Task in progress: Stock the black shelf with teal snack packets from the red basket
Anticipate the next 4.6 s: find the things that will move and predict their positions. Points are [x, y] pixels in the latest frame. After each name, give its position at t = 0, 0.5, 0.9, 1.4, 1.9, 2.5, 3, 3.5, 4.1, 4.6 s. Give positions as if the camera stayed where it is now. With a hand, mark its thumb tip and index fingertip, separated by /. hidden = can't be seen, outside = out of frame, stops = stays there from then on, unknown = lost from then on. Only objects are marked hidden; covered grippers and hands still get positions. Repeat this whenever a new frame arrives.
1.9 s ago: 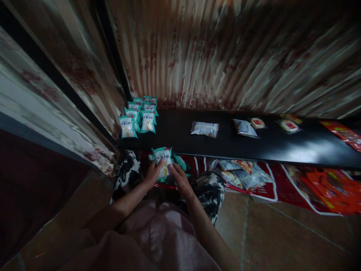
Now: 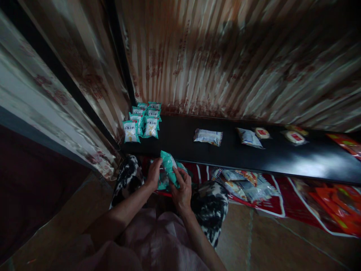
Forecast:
teal snack packet: [169, 169] [167, 166] [160, 168] [160, 166] [164, 167] [178, 171] [176, 167] [171, 164] [166, 160] [164, 158]
left hand: [162, 159]/[165, 160] [165, 156]/[165, 156] [157, 157]/[159, 157] [157, 157]/[159, 158] [166, 161]/[164, 158] [175, 168]/[173, 161] [171, 167]/[172, 167] [168, 171]/[164, 165] [162, 166]/[157, 161] [160, 165]/[155, 159]
right hand: [173, 180]/[173, 168] [173, 184]/[166, 171] [169, 180]/[164, 169] [165, 179]/[165, 168] [165, 181]/[169, 170] [173, 178]/[180, 170] [177, 175]/[175, 170] [173, 171]/[171, 168] [167, 169]/[167, 164] [166, 167]/[166, 162]

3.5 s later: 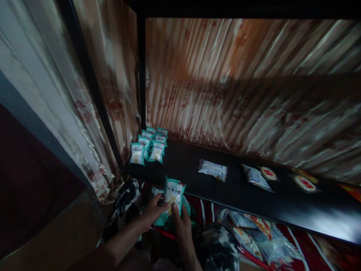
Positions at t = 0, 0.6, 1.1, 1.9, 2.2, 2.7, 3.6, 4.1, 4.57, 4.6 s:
teal snack packet: [174, 196] [169, 189] [167, 187] [164, 181] [161, 177] [159, 175] [158, 172] [157, 170] [157, 166] [156, 166]
left hand: [171, 203]/[166, 195] [165, 196]/[159, 189] [162, 195]/[157, 187] [161, 185]/[157, 182] [158, 181]/[155, 178] [157, 179]/[153, 176] [153, 177]/[151, 173] [152, 176]/[150, 172] [151, 173]/[149, 169] [151, 172]/[148, 168]
right hand: [176, 205]/[173, 200] [169, 200]/[170, 194] [169, 199]/[168, 191] [166, 189]/[164, 185] [164, 183]/[161, 182] [162, 180]/[160, 180] [159, 176]/[159, 178] [158, 176]/[159, 174] [158, 172]/[158, 172] [158, 172]/[157, 171]

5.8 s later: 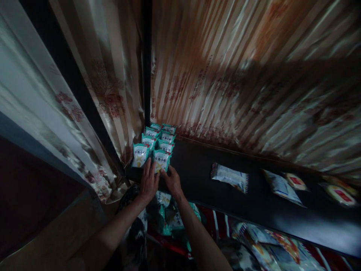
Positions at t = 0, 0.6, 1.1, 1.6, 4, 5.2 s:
teal snack packet: hidden hidden hidden hidden [162, 218] [176, 225]
right hand: [162, 169]/[163, 165] [166, 166]/[171, 159] [163, 164]/[169, 157] [163, 164]/[169, 158] [172, 226]/[169, 223] [178, 238]/[177, 219]

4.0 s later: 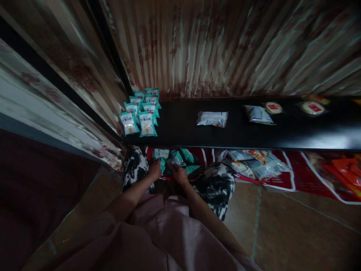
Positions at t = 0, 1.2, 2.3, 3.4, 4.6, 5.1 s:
teal snack packet: [164, 165] [170, 162] [169, 164] [170, 160] [168, 153] [172, 153]
right hand: [172, 168]/[170, 166] [172, 167]/[172, 159] [176, 168]/[173, 161] [177, 165]/[174, 159] [177, 162]/[176, 156] [172, 165]/[178, 153]

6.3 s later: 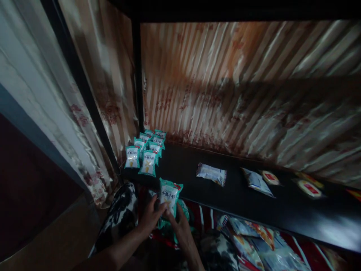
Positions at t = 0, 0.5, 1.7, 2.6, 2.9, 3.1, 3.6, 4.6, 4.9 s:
teal snack packet: [169, 198] [173, 178] [174, 164] [175, 150] [174, 148] [174, 147] [172, 144] stops
left hand: [165, 203]/[160, 194] [171, 183]/[166, 177] [168, 173]/[166, 166] [170, 160]/[170, 156] [170, 157]/[169, 154] [170, 155]/[169, 152] [168, 152]/[167, 150] stops
right hand: [169, 209]/[169, 199] [174, 187]/[174, 181] [175, 171]/[176, 171] [176, 157]/[178, 157] [175, 154]/[177, 154] [174, 153]/[177, 152] [172, 149]/[174, 149] stops

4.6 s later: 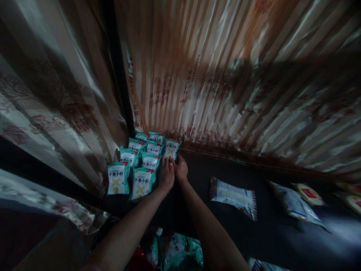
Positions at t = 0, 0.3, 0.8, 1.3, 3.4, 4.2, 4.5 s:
teal snack packet: hidden hidden hidden hidden [170, 250] outside outside
left hand: [171, 164]/[168, 159] [171, 164]/[168, 159] [173, 169]/[175, 164] [173, 237]/[175, 218] outside/[165, 256] outside outside/[171, 264]
right hand: [172, 158]/[176, 155] [172, 160]/[177, 154] [175, 164]/[177, 157] [176, 221]/[171, 203] [174, 259]/[174, 244] outside/[178, 267] outside/[188, 247]

